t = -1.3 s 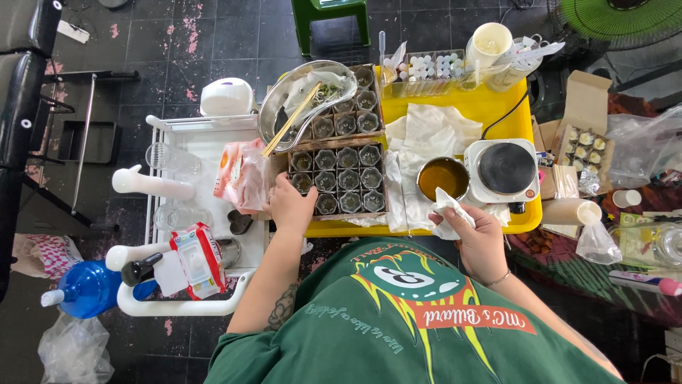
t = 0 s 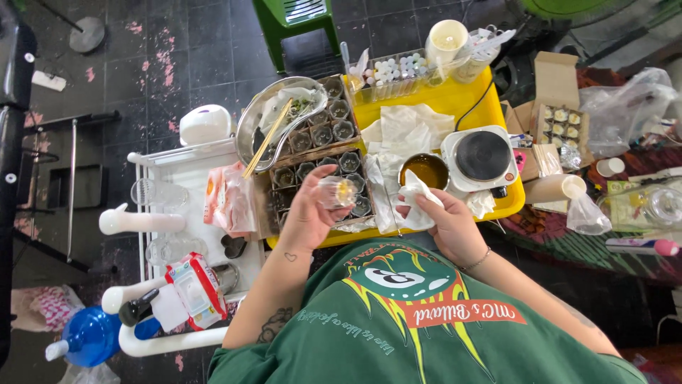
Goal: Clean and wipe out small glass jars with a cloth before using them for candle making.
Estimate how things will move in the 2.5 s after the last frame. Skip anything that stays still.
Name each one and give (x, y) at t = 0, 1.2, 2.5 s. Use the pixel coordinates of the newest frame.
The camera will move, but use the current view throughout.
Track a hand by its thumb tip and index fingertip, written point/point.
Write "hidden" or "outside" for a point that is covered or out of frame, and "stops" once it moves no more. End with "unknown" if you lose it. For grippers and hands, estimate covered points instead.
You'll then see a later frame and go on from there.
small clear glass jar: (338, 192) (415, 165) (392, 198)
white wiping cloth: (419, 203) (446, 199) (411, 189)
left hand: (317, 186)/(329, 167) (411, 173)/(412, 153) (388, 182)/(402, 191)
right hand: (422, 197)/(408, 192) (454, 195)/(446, 187) (421, 207)/(408, 175)

